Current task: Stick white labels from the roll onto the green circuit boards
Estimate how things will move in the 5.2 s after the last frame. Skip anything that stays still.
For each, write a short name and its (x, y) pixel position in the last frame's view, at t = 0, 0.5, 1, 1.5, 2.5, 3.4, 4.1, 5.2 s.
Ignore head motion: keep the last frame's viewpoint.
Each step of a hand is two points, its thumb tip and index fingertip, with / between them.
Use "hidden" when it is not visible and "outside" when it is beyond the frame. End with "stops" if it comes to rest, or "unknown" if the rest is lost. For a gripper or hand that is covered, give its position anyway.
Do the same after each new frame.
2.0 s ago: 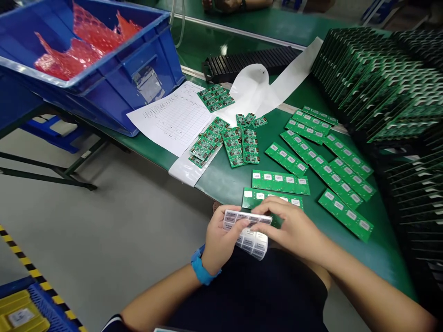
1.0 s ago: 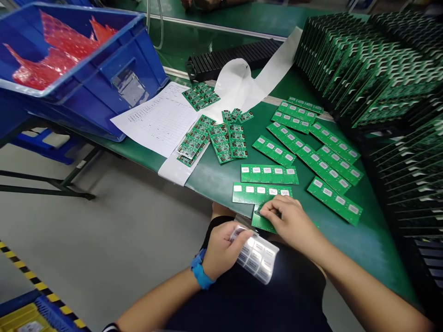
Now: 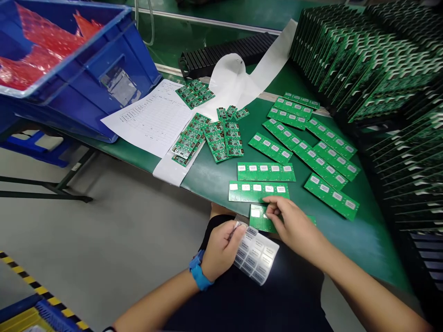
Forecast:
sheet of white labels: (255, 255) (264, 253) (264, 258) (265, 255) (279, 247) (269, 255) (260, 228) (237, 223)
long green five-section circuit board: (280, 220) (280, 220) (280, 220) (280, 220) (280, 220) (280, 220) (289, 212) (299, 223)
left hand: (242, 227)/(242, 242) (249, 226)/(243, 246) (263, 229)/(265, 242) (262, 225)/(261, 240) (271, 219)/(273, 224) (277, 235)/(271, 239) (276, 207)/(269, 206) (236, 199)/(240, 201)
right hand: (272, 214)/(263, 204) (269, 219)/(269, 225) (286, 212)/(285, 220) (302, 215)/(293, 206) (294, 234)/(283, 219) (314, 214)/(314, 221) (299, 229)/(301, 203) (266, 174)/(279, 139)

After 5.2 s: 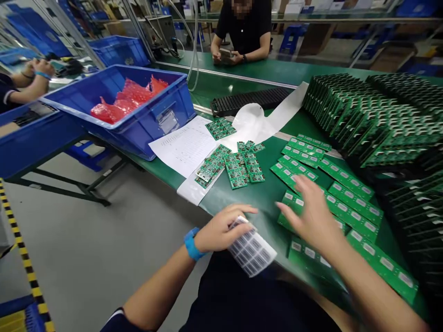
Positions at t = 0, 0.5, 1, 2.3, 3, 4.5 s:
sheet of white labels: (251, 249) (231, 216) (235, 203) (206, 232) (240, 254) (246, 229)
green four-section circuit board: (236, 171) (232, 173) (240, 167) (250, 199) stops
short green three-section circuit board: (253, 168) (253, 168) (253, 168) (253, 168) (266, 171) (261, 188)
left hand: (251, 226)/(255, 229) (227, 188)/(230, 190) (239, 173)/(233, 185) (244, 240)/(244, 240) (257, 242)/(249, 239) (234, 213)/(237, 227)
right hand: (280, 207)/(293, 177) (239, 190)/(243, 167) (250, 178)/(256, 158) (241, 183)/(243, 164) (269, 181)/(255, 158) (244, 192)/(243, 188)

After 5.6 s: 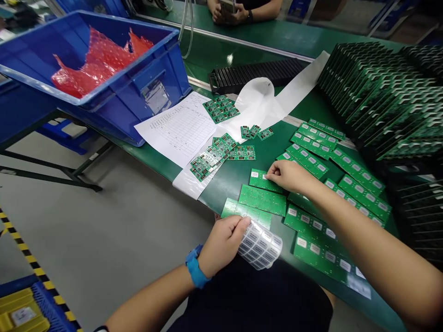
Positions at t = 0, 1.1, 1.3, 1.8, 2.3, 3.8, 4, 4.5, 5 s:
sheet of white labels: (260, 245) (254, 233) (257, 237) (258, 239) (260, 244) (258, 245) (257, 243) (259, 241) (260, 245)
left hand: (248, 217)/(239, 238) (249, 214)/(247, 207) (248, 214)/(251, 216) (253, 221)/(255, 219) (253, 218)/(252, 226) (270, 229)/(260, 230) (269, 226)/(261, 227) (267, 222)/(268, 215) (253, 212)/(260, 219)
right hand: (267, 176)/(270, 175) (264, 215)/(264, 209) (264, 222)/(264, 227) (267, 227)/(267, 232) (278, 232)/(272, 233) (279, 192)/(276, 187) (271, 191)/(270, 196) (269, 195)/(266, 194) (267, 199)/(267, 203)

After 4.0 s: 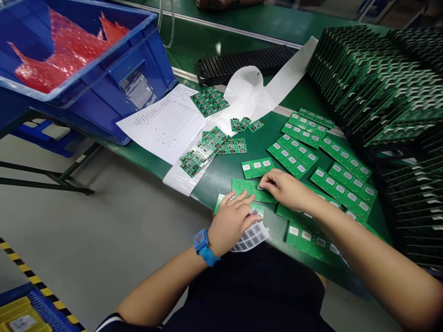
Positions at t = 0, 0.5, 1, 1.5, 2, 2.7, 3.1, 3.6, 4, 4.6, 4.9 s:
sheet of white labels: (251, 235) (252, 232) (252, 237) (246, 240) (246, 240) (248, 235) (246, 233) (246, 240) (239, 257) (237, 253) (237, 251)
left hand: (262, 218)/(254, 219) (260, 214)/(260, 207) (244, 205)/(253, 212) (252, 216)/(250, 218) (253, 215)/(251, 213) (242, 208)/(246, 210) (242, 219)/(245, 215) (238, 216)/(237, 224) (251, 247)/(243, 244) (250, 243)/(242, 240) (249, 242)/(239, 240)
right hand: (263, 183)/(263, 188) (261, 187)/(259, 186) (258, 191)/(259, 195) (250, 187)/(251, 192) (242, 182)/(234, 172) (253, 190)/(249, 183) (251, 223)/(253, 227) (260, 220)/(261, 228) (259, 209)/(260, 215) (248, 206)/(241, 198) (246, 208)/(241, 206)

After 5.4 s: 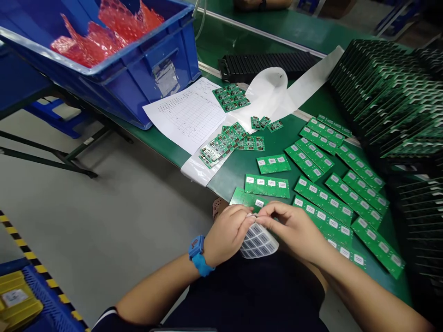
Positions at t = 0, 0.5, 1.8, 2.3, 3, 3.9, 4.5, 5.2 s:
sheet of white labels: (258, 241) (247, 248) (248, 254) (254, 258) (224, 221) (221, 224) (230, 212) (235, 216)
green four-section circuit board: (254, 202) (251, 206) (255, 209) (264, 212) stops
short green three-section circuit board: (273, 164) (273, 164) (273, 164) (278, 175) (277, 179) stops
green four-section circuit board: (223, 144) (223, 144) (223, 144) (223, 144) (213, 142) (211, 176) (215, 178) (216, 178)
green four-section circuit board: hidden hidden hidden hidden hidden (219, 153) (232, 152) (226, 162)
green four-section circuit board: (249, 143) (249, 143) (249, 143) (249, 143) (249, 143) (249, 143) (246, 137) (228, 141)
left hand: (251, 218)/(257, 221) (250, 226)/(244, 235) (256, 231)/(249, 237) (258, 231)/(252, 238) (220, 198)/(219, 210) (216, 202)/(216, 211) (239, 188)/(231, 195) (241, 193)/(235, 197)
right hand: (261, 214)/(261, 218) (251, 196)/(253, 203) (259, 179)/(252, 175) (267, 163)/(261, 155) (219, 149)/(209, 141) (216, 167)/(219, 164) (254, 143)/(248, 141) (251, 143)/(237, 136)

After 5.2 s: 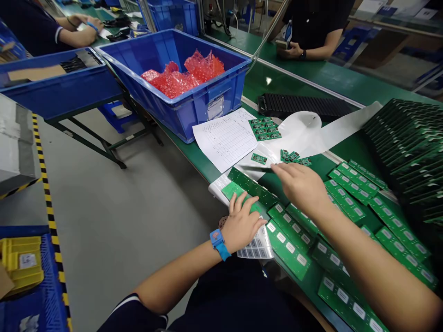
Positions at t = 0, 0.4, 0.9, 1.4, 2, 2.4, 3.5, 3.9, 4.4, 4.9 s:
sheet of white labels: (255, 243) (256, 238) (252, 234) (250, 239) (241, 243) (241, 242) (237, 239) (237, 243) (236, 243) (235, 249)
green four-section circuit board: (260, 169) (266, 178) stops
left hand: (266, 222)/(258, 224) (254, 213)/(251, 224) (248, 216)/(249, 216) (246, 218)/(247, 221) (249, 235)/(242, 235) (249, 234)/(243, 233) (232, 216)/(238, 221) (240, 221)/(237, 229) (242, 220)/(239, 226) (241, 229)/(235, 236)
right hand: (284, 177)/(272, 167) (281, 178)/(277, 174) (258, 224)/(258, 227) (263, 225)/(263, 227) (255, 209)/(256, 215) (254, 201)/(257, 194) (247, 196)/(248, 201) (239, 192)/(240, 198) (238, 183)/(240, 176) (243, 179)/(247, 169)

